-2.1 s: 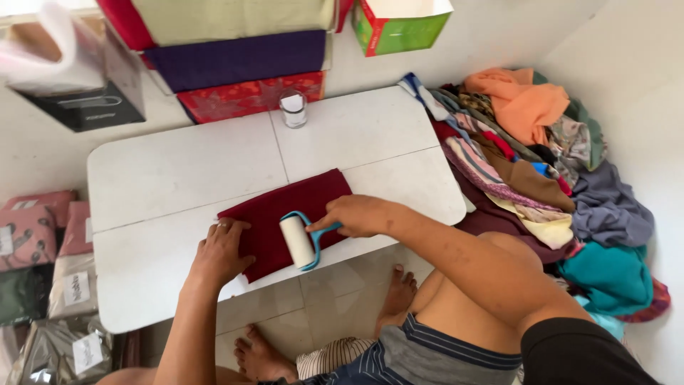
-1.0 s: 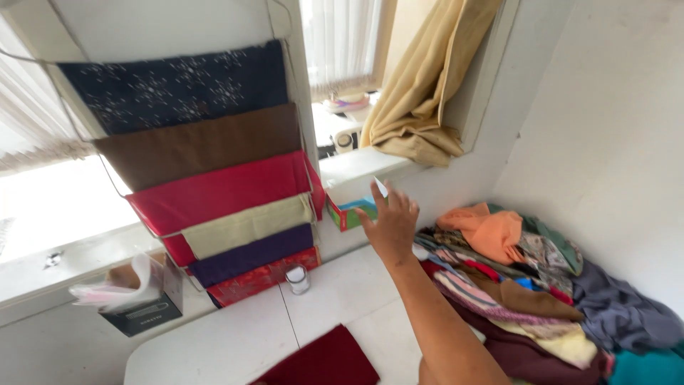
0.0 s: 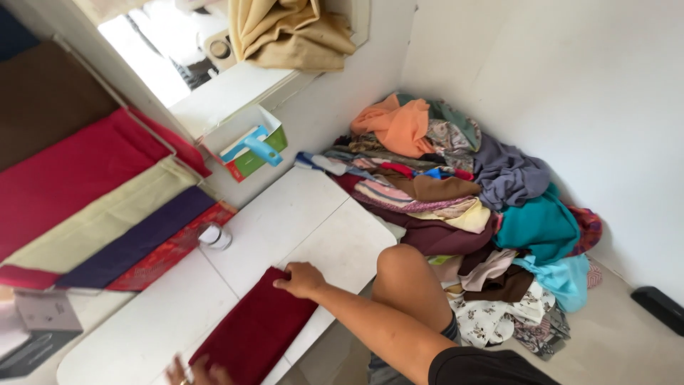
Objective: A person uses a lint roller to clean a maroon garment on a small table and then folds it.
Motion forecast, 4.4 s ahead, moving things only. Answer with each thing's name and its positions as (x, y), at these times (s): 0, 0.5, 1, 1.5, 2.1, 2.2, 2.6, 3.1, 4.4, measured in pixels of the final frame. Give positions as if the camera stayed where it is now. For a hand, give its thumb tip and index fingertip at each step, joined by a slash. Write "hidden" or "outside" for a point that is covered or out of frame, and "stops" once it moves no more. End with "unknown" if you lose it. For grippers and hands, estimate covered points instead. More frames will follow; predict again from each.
maroon garment: (256, 329) (246, 326) (235, 348) (272, 313) (261, 323) (260, 323) (268, 317) (272, 304) (272, 304)
blue lint roller: (252, 147) (252, 147) (252, 147) (252, 147) (252, 147) (252, 147) (252, 147) (252, 147) (255, 286)
left hand: (229, 353)/(216, 342) (251, 343)/(219, 339) (257, 309)/(233, 299) (255, 305)/(251, 294) (248, 334)/(244, 331) (248, 335)/(236, 336) (263, 334)/(248, 315) (276, 329)/(249, 307) (268, 352)/(248, 324)
right hand: (274, 283)/(287, 275) (272, 283)/(281, 276) (273, 283)/(282, 282) (273, 276)/(282, 266) (257, 309)/(259, 296) (255, 318)/(254, 302) (261, 325)/(245, 305) (233, 277)/(218, 250) (269, 298)/(268, 283)

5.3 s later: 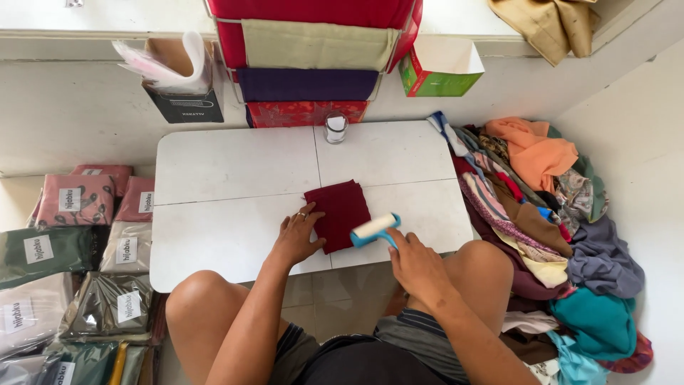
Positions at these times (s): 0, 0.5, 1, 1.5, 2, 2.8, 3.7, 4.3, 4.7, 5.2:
maroon garment: (339, 215) (339, 215) (339, 215) (339, 215) (352, 241) (324, 214) (330, 217) stops
blue lint roller: (377, 230) (325, 188) (375, 226) (448, 63) (453, 76) (453, 76) (453, 76) (463, 63) (355, 220) (353, 211)
left hand: (322, 241)/(322, 215) (292, 212)/(296, 195) (322, 215)/(311, 188) (339, 222)/(322, 183) (347, 235)/(349, 218) (326, 257)/(322, 237) (331, 236)/(320, 204) (317, 241)/(312, 221) (313, 237)/(309, 225) (311, 241)/(308, 227)
right hand: (391, 251)/(387, 234) (337, 206)/(335, 192) (394, 239)/(389, 219) (460, 71)/(466, 59) (368, 237)/(342, 187) (361, 231)/(342, 222) (349, 224)/(345, 212) (461, 94)/(477, 62) (370, 234)/(365, 218) (361, 221)/(360, 208)

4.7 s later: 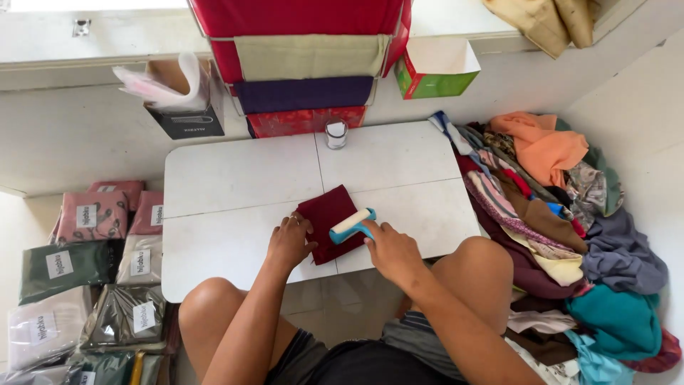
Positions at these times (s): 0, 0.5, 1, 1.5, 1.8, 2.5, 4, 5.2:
maroon garment: (329, 219) (329, 219) (329, 219) (329, 219) (329, 219) (329, 219) (342, 231) (339, 233)
blue lint roller: (354, 226) (351, 217) (344, 208) (362, 224) (309, 238) (328, 217) (451, 77) (451, 77)
left hand: (314, 245)/(310, 233) (313, 248)/(309, 235) (312, 248)/(309, 234) (306, 243)/(307, 230) (290, 230)/(294, 217) (289, 224)/(297, 212) (325, 247)/(314, 222) (190, 75)/(187, 75)
right hand: (369, 239)/(363, 224) (360, 226)/(359, 214) (357, 225)/(356, 210) (385, 226)/(369, 213) (338, 235)/(319, 225) (351, 214)/(334, 204) (437, 82)/(482, 44) (365, 222)/(358, 203)

